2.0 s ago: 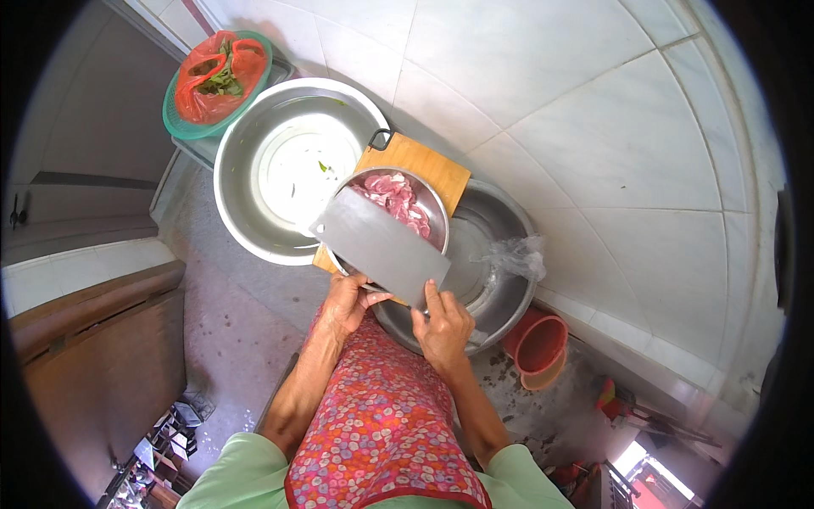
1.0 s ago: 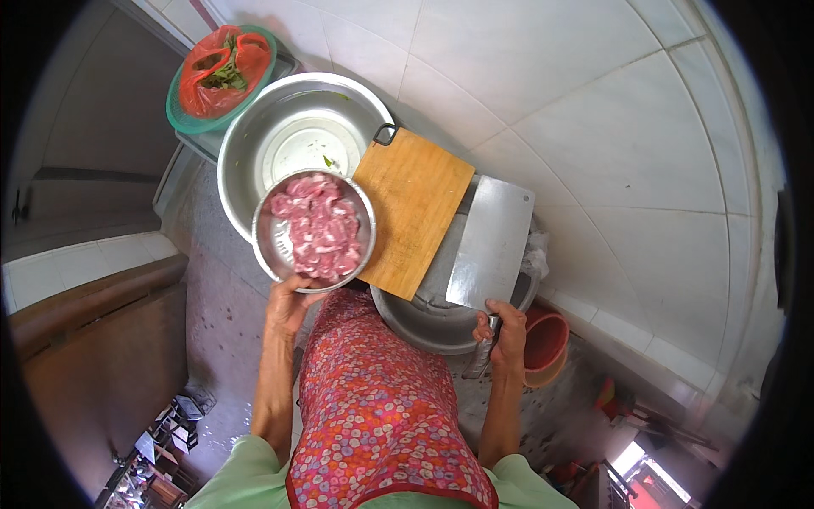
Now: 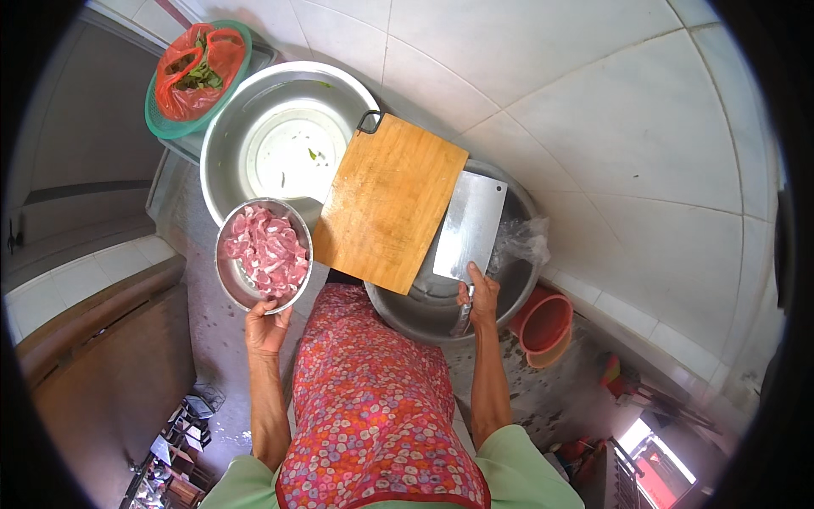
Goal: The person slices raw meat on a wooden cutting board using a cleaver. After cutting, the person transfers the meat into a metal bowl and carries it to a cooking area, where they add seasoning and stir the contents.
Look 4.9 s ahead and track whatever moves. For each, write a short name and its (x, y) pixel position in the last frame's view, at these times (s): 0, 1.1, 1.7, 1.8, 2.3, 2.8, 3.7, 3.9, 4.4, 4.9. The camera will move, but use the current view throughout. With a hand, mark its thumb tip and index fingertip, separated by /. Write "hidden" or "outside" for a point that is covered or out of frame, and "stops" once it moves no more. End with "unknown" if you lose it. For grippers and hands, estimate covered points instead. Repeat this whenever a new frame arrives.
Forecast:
metal bowl of sliced meat: (263, 255) (267, 261) (274, 257) (278, 255) (322, 229) (299, 224) (227, 259) (239, 262) (254, 256) (245, 262)
steel cleaver: (471, 228) (454, 216) (388, 229) (391, 229) (334, 245) (351, 237) (411, 189) (389, 167) (417, 143) (425, 147)
left hand: (270, 303)/(273, 289) (277, 306)/(278, 294) (280, 304)/(284, 289) (284, 301)/(287, 289) (321, 282)/(325, 266) (312, 272)/(316, 258) (247, 306)/(242, 293) (258, 313)/(255, 295) (266, 308)/(260, 285) (266, 303)/(256, 288)
right hand: (470, 264)/(465, 276) (463, 251)/(463, 267) (417, 265)/(420, 278) (417, 269)/(421, 283) (397, 291)/(394, 260) (397, 296)/(402, 307) (424, 249)/(431, 239) (404, 226)/(417, 205) (408, 192)/(419, 173) (282, 233)/(274, 233)

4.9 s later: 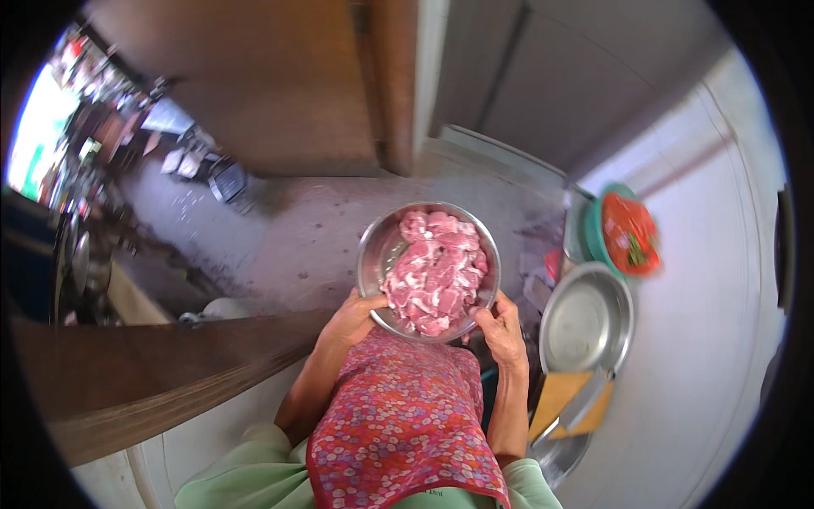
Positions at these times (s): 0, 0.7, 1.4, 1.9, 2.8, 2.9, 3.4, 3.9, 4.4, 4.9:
metal bowl of sliced meat: (429, 271) (416, 275) (332, 252) (169, 169) (100, 149) (97, 145) (85, 120) (73, 123) (59, 138) (52, 137)
left hand: (393, 300)/(398, 281) (360, 326)/(347, 315) (294, 211)/(271, 197) (155, 167)/(151, 175) (80, 162)/(79, 151) (76, 152)/(74, 144) (80, 112)/(75, 110) (64, 119)/(60, 116) (61, 126)/(59, 126) (53, 118)/(51, 122)
right hand: (476, 309)/(471, 298) (479, 270)/(474, 271) (398, 211)/(397, 217) (207, 131)/(206, 138) (118, 119)/(117, 124) (115, 116)/(113, 120) (100, 93)/(98, 97) (84, 100)/(84, 103) (68, 117)/(66, 121) (58, 124)/(60, 125)

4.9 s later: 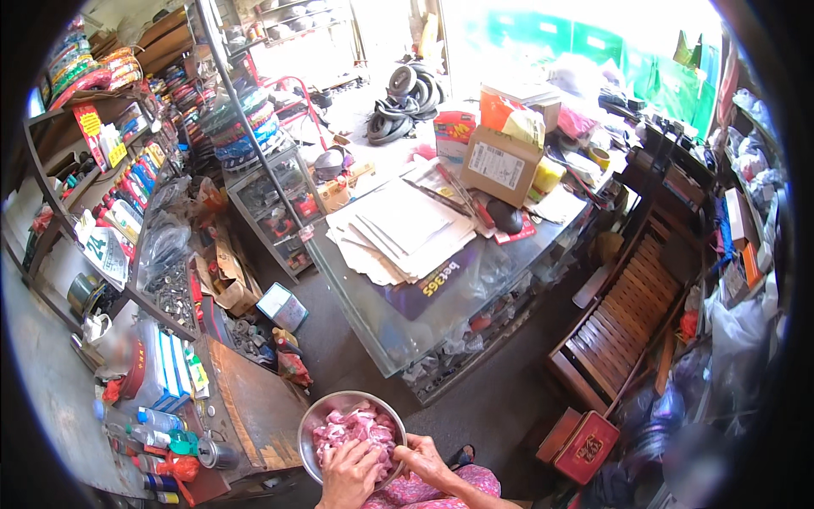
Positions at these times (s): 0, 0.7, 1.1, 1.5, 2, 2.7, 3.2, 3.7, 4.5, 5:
metal bowl of sliced meat: (352, 440) (375, 436) (402, 434) (410, 428) (391, 416) outside outside outside hidden hidden
left hand: (378, 468)/(380, 451) (382, 435)/(368, 429) (420, 448)/(398, 442) (421, 449)/(399, 442) (374, 471)/(348, 479) outside outside outside unknown
right hand: (394, 450)/(391, 453) (412, 428)/(397, 429) (434, 423)/(428, 428) (444, 410)/(440, 419) (434, 382)/(430, 388) (328, 491)/(330, 494) outside outside outside outside

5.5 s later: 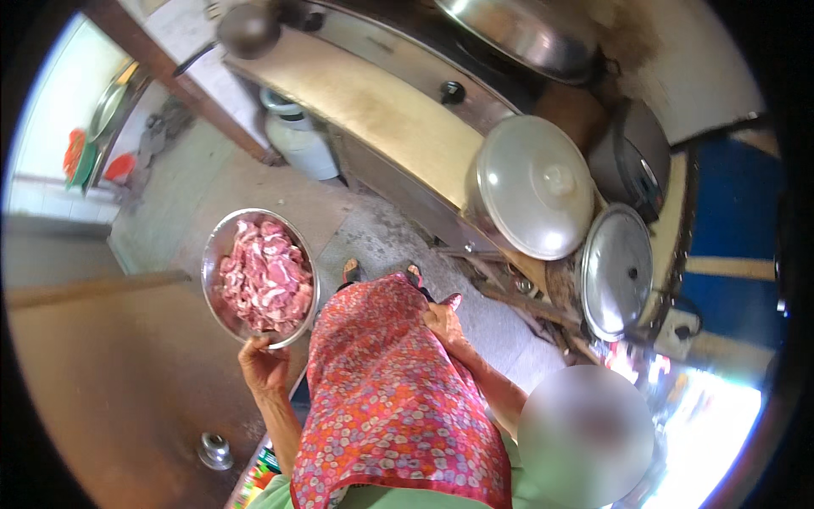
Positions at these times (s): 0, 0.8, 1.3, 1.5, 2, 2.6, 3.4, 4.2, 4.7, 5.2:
metal bowl of sliced meat: (261, 279) (264, 279) (277, 311) (274, 312) (283, 305) (334, 289) stops
stainless steel cabinet door: (397, 192) (410, 211) (396, 203) (390, 197) (350, 233) (232, 223) stops
left hand: (261, 339)/(253, 348) (252, 338)/(251, 310) (271, 370)/(266, 365) (267, 371)/(265, 360) (273, 366)/(270, 353) (320, 336)/(320, 314) (321, 328)/(323, 323) stops
right hand: (426, 313)/(427, 315) (485, 256)/(487, 253) (473, 245)/(467, 249) (468, 245)/(462, 251) (369, 329)/(383, 330) (418, 272)/(424, 274) (434, 215)/(444, 213) (450, 224)/(454, 221) (442, 223)/(446, 221) (447, 227)/(451, 226)

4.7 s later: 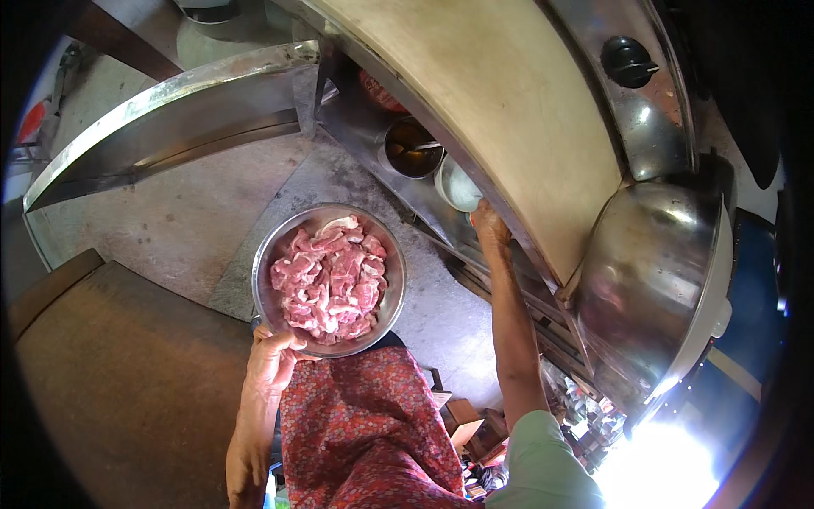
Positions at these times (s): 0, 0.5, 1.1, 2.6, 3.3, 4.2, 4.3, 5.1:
white soup spoon: hidden hidden hidden (415, 270) (448, 248) hidden hidden hidden
long metal spoon: (421, 148) (421, 148) (421, 148) (421, 148) (421, 148) (421, 148) (421, 148) (419, 191)
left hand: (296, 337)/(298, 330) (295, 337)/(298, 331) (294, 337)/(296, 332) (306, 324)/(307, 325) (306, 325)/(309, 314) (304, 327)/(305, 323) (303, 327)/(304, 323) (307, 326)/(311, 304)
right hand: (481, 202)/(483, 200) (479, 207)/(481, 205) (471, 202)/(475, 204) (443, 316)/(443, 305) (472, 297)/(469, 288) (466, 150)/(482, 137) (462, 156)/(478, 141) (437, 200)/(436, 192)

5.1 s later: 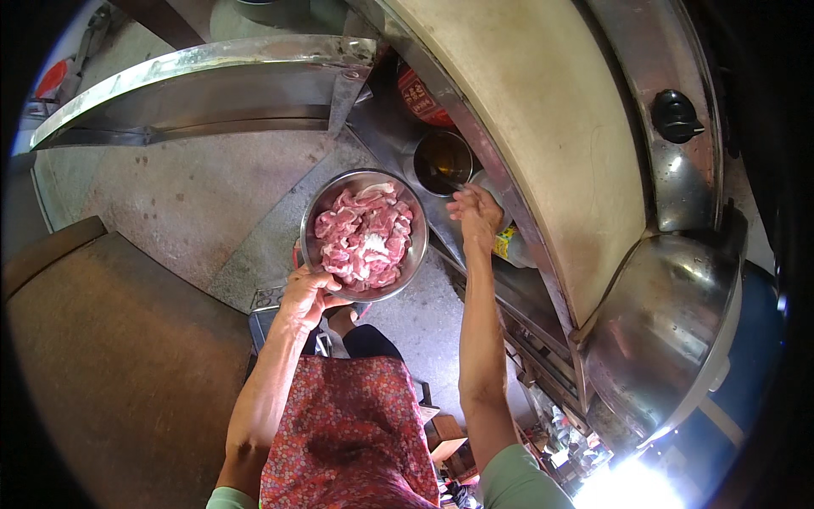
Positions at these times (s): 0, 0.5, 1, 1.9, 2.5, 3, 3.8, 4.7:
long metal spoon: (450, 182) (449, 187) (456, 187) (432, 241) (451, 237) (455, 188) (450, 204) (401, 273)
left hand: (334, 281)/(340, 264) (337, 280)/(344, 259) (338, 280)/(343, 255) (341, 276)/(345, 258) (340, 274)/(344, 256) (335, 279)/(339, 258) (339, 279)/(339, 246) (339, 275)/(345, 258)
right hand: (464, 192)/(463, 186) (462, 203)/(460, 199) (472, 214)/(471, 209) (465, 297)/(461, 283) (479, 295)/(475, 281) (472, 210)/(471, 202) (478, 249)/(475, 237) (440, 325)/(439, 312)

